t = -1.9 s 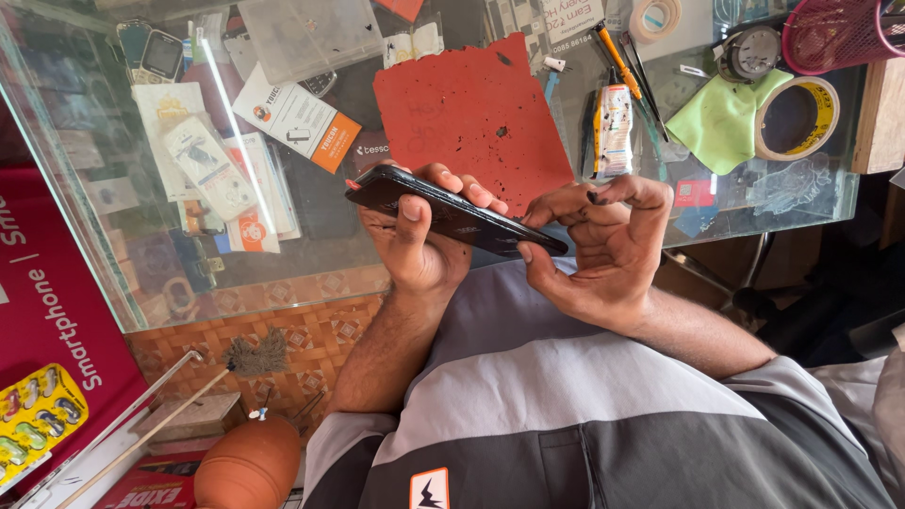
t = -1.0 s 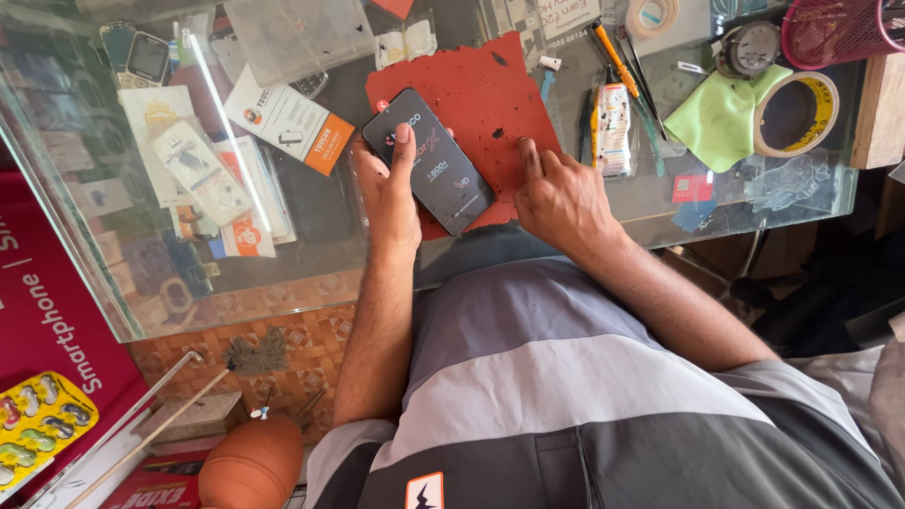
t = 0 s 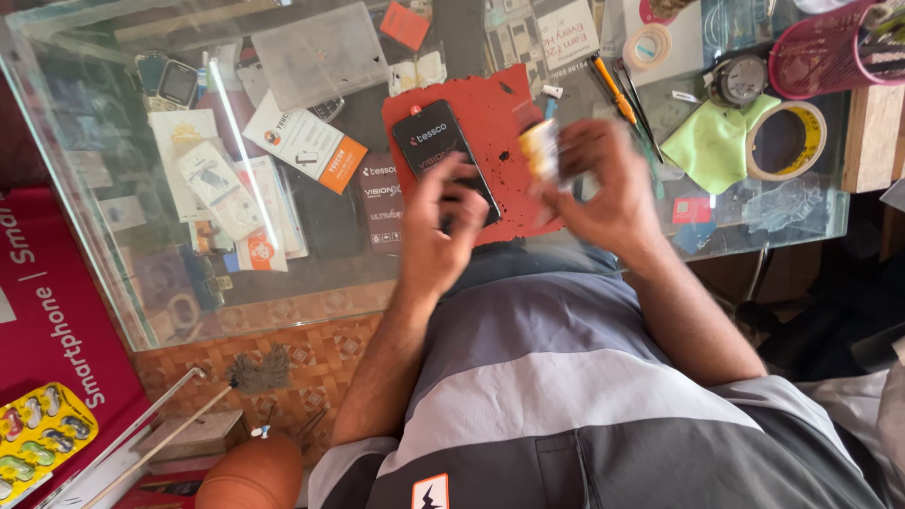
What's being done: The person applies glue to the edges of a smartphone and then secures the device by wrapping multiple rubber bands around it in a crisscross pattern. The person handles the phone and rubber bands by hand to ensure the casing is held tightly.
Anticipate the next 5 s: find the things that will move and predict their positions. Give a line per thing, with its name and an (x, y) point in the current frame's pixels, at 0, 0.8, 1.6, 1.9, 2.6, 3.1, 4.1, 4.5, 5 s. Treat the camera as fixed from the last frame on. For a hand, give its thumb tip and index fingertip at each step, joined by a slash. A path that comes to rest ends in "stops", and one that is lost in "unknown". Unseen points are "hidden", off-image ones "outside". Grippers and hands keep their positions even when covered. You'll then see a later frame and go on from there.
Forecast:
glue tube: (543, 153) (447, 255) (455, 264) (454, 264) (488, 268) (604, 198) hidden hidden hidden
small white glue cap: (553, 91) (531, 215) (522, 238) (519, 237) (562, 209) (593, 189) hidden hidden hidden
left hand: (476, 199)/(461, 157) (502, 199)/(469, 230) (501, 215)/(478, 228) (502, 208)/(477, 230) (505, 203)/(488, 238) (572, 214)/(584, 144) (426, 159)/(395, 138) (430, 152)/(410, 128) (451, 176)/(433, 154)
right hand: (545, 179)/(572, 130) (531, 221)/(536, 205) (519, 241)/(521, 227) (518, 242)/(519, 226) (509, 239)/(531, 249) (563, 229)/(588, 181) (889, 143)/(904, 122) (707, 220)/(723, 172) (763, 67)/(801, 26)

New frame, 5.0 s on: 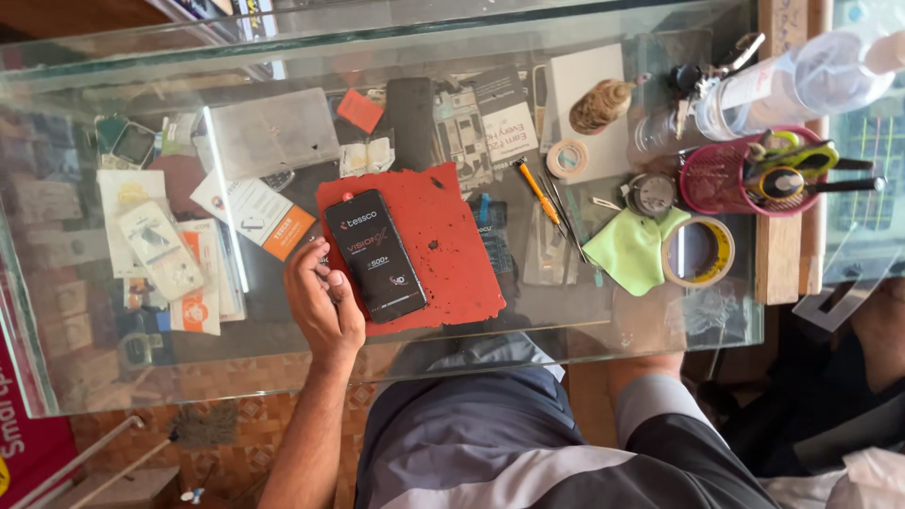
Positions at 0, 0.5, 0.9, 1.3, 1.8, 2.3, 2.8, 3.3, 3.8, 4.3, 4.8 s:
black smartphone: (375, 256) (375, 256) (375, 256) (375, 256) (375, 256) (375, 256) (375, 256) (375, 256) (375, 256) (373, 267) (358, 298)
yellow rubber band: hidden hidden hidden hidden hidden (432, 268) (428, 268) (398, 303) (425, 327) (450, 301) (457, 294)
left hand: (336, 264)/(325, 240) (321, 267)/(316, 244) (308, 268)/(308, 244) (314, 274)/(316, 242) (309, 272)/(320, 240) (319, 271)/(327, 257) (352, 278)/(338, 265) (338, 270)/(327, 270) (385, 308)/(350, 251) (381, 270)/(338, 211) (326, 301)/(296, 277)
right hand: (655, 173)/(686, 141) (637, 192)/(662, 168) (559, 242)/(577, 220) (525, 347)/(532, 321) (518, 308)/(524, 290) (482, 229)/(488, 208) (431, 266)/(432, 260) (468, 345)/(460, 353) (411, 344)/(402, 325) (422, 326)/(446, 289) (417, 324)/(440, 268)

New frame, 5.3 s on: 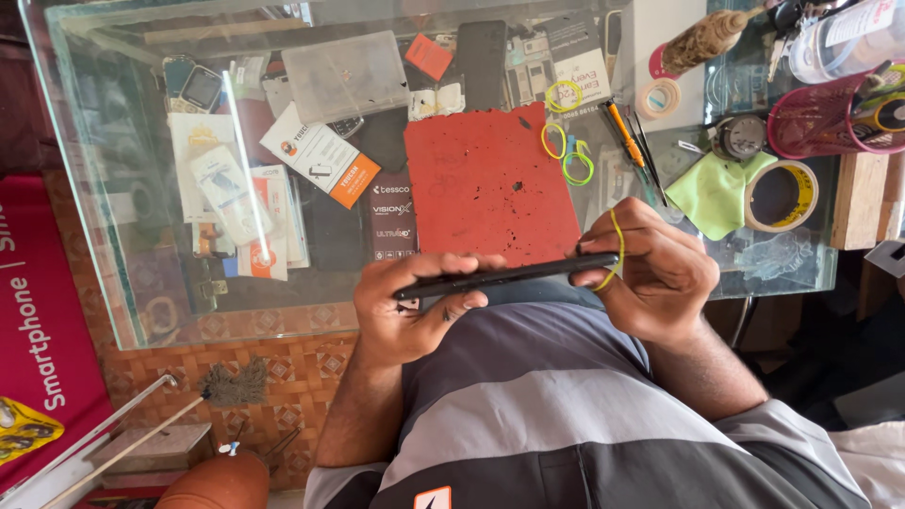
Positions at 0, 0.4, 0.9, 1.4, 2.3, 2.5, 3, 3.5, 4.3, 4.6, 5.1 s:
black smartphone: (506, 276) (519, 299) (524, 305) (535, 274) (551, 327) (554, 329) (541, 281) (473, 246) (543, 264) (514, 258) (512, 257)
yellow rubber band: (618, 252) (639, 260) (642, 272) (564, 261) (631, 301) (631, 308) (554, 282) (569, 224) (531, 271) (517, 237) (522, 225)
left hand: (482, 293)/(467, 265) (496, 316)/(478, 290) (487, 320)/(482, 295) (545, 291)/(545, 265) (558, 359)/(575, 294) (556, 344)/(578, 296) (527, 291)/(541, 263) (487, 235)/(504, 221) (543, 268)/(544, 276) (525, 239)/(546, 258) (458, 202)/(539, 222)
right hand: (565, 267)/(589, 241) (581, 277)/(608, 254) (577, 291)/(608, 269) (557, 296)/(555, 256) (573, 320)/(603, 292) (573, 324)/(605, 297) (532, 348)/(555, 258) (721, 255)/(728, 234) (546, 275)/(549, 246) (556, 239)/(550, 235) (584, 230)/(597, 224)

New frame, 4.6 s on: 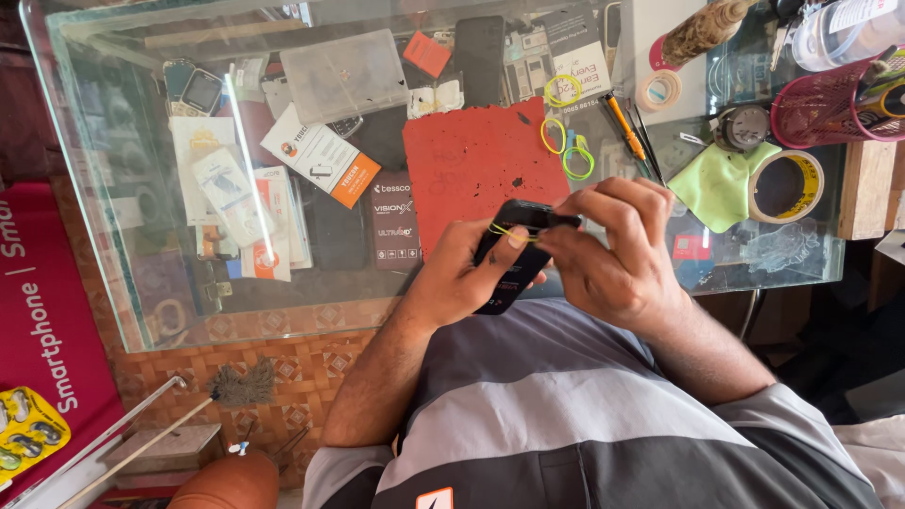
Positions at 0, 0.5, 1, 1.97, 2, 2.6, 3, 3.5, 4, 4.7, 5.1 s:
black smartphone: (512, 256) (511, 255) (529, 259) (537, 255) (537, 255) (517, 256) (514, 256) (509, 265) (502, 195) (473, 222) (478, 229)
yellow rubber band: (515, 235) (520, 222) (543, 239) (551, 231) (551, 231) (531, 214) (528, 213) (550, 232) (549, 246) (505, 274) (507, 282)
left hand: (522, 237)/(545, 255) (455, 200)/(537, 219) (493, 230)/(543, 267) (462, 236)/(560, 235) (463, 238)/(562, 233) (450, 186)/(557, 216) (472, 194)/(553, 214) (467, 189)/(547, 265) (369, 221)/(451, 170) (474, 211)/(480, 190) (477, 218)/(492, 203)
right hand: (554, 237)/(546, 232) (582, 226)/(594, 221) (586, 242)/(608, 220) (591, 223)/(606, 211) (590, 221)/(604, 211) (582, 229)/(590, 224) (580, 216)/(594, 210) (536, 252)/(533, 199) (570, 222)/(586, 189) (531, 250)/(551, 229) (534, 258)/(546, 240)

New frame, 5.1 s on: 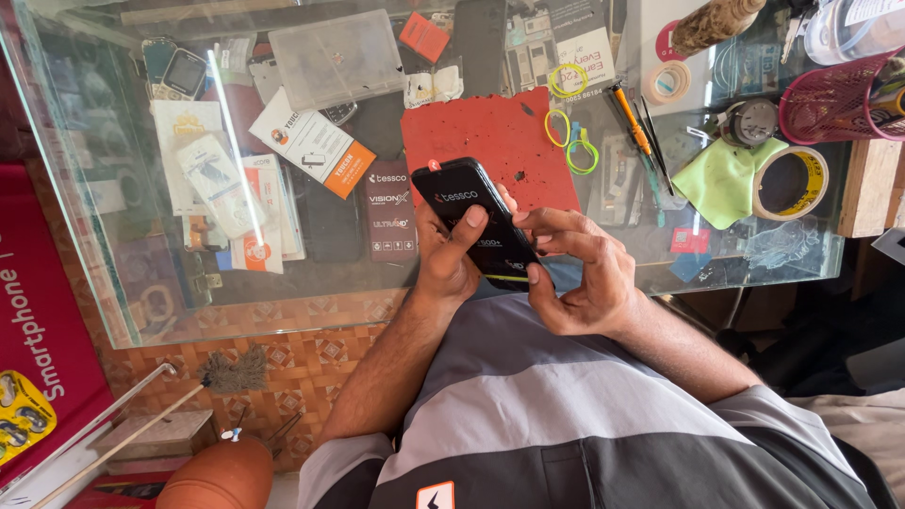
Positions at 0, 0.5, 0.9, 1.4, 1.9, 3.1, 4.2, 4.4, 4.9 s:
black smartphone: (479, 223) (490, 227) (494, 210) (504, 212) (498, 213) (480, 197) (500, 212) (507, 212) (497, 207)
yellow rubber band: (509, 279) (516, 285) (519, 273) (510, 275) (515, 276) (508, 260) (515, 276) (517, 274) (513, 269)
left hand: (478, 212)/(493, 197) (490, 211)/(509, 196) (417, 184)/(498, 154) (407, 171)/(520, 156) (430, 164)/(516, 157) (402, 159)/(498, 140) (431, 167)/(529, 168) (437, 175)/(532, 170) (429, 171)/(524, 165)
right hand: (536, 254)/(551, 237) (551, 258)/(566, 234) (558, 238)/(571, 206) (564, 278)/(533, 251) (590, 248)/(583, 218) (571, 300)/(551, 287) (580, 255)/(576, 234) (550, 259)/(544, 232) (568, 227)/(570, 190)

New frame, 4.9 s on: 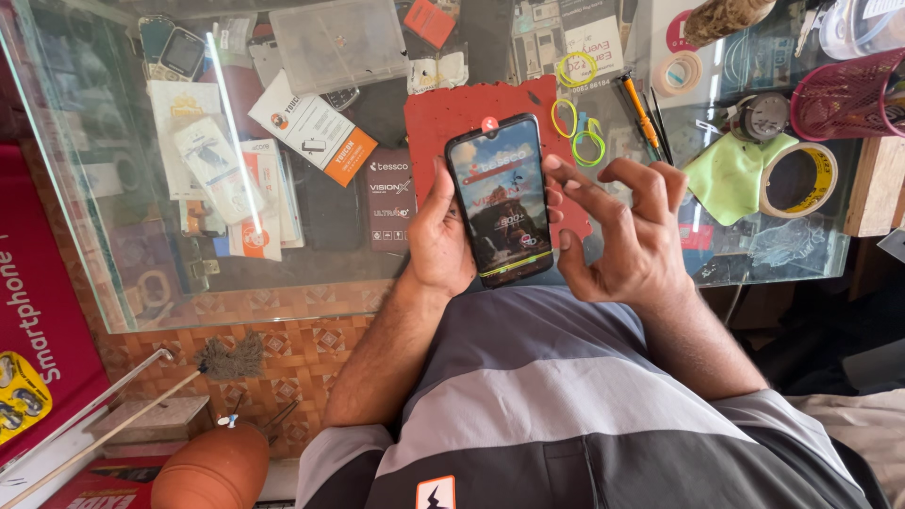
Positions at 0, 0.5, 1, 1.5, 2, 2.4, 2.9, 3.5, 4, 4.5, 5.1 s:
black smartphone: (501, 199) (494, 194) (490, 191) (488, 188) (483, 186) (485, 185) (482, 189) (464, 189) (480, 195) (479, 206) (428, 201)
yellow rubber band: (515, 263) (513, 260) (507, 259) (502, 256) (509, 252) (509, 252) (505, 255) (483, 243) (495, 252) (496, 262) (450, 253)
yellow rubber band: (563, 117) (563, 117) (563, 117) (563, 117) (563, 117) (563, 117) (563, 117) (563, 116) (551, 153) (555, 158) (548, 182)
left hand: (432, 161)/(529, 157) (426, 149)/(522, 151) (422, 146)/(520, 144) (417, 147)/(514, 139) (411, 146)/(507, 134) (411, 142)/(511, 135) (410, 145)/(509, 147) (420, 155)/(490, 143) (445, 178)/(522, 163) (441, 196)/(513, 157) (405, 197)/(457, 182)
right hand: (572, 221)/(576, 184) (579, 258)/(566, 226) (586, 277)/(576, 256) (577, 286)/(562, 262) (564, 309)/(543, 286) (573, 312)/(558, 291) (616, 270)/(615, 238) (565, 138)/(567, 131) (570, 159)/(570, 164) (566, 164)/(561, 165) (776, 193)/(721, 222)

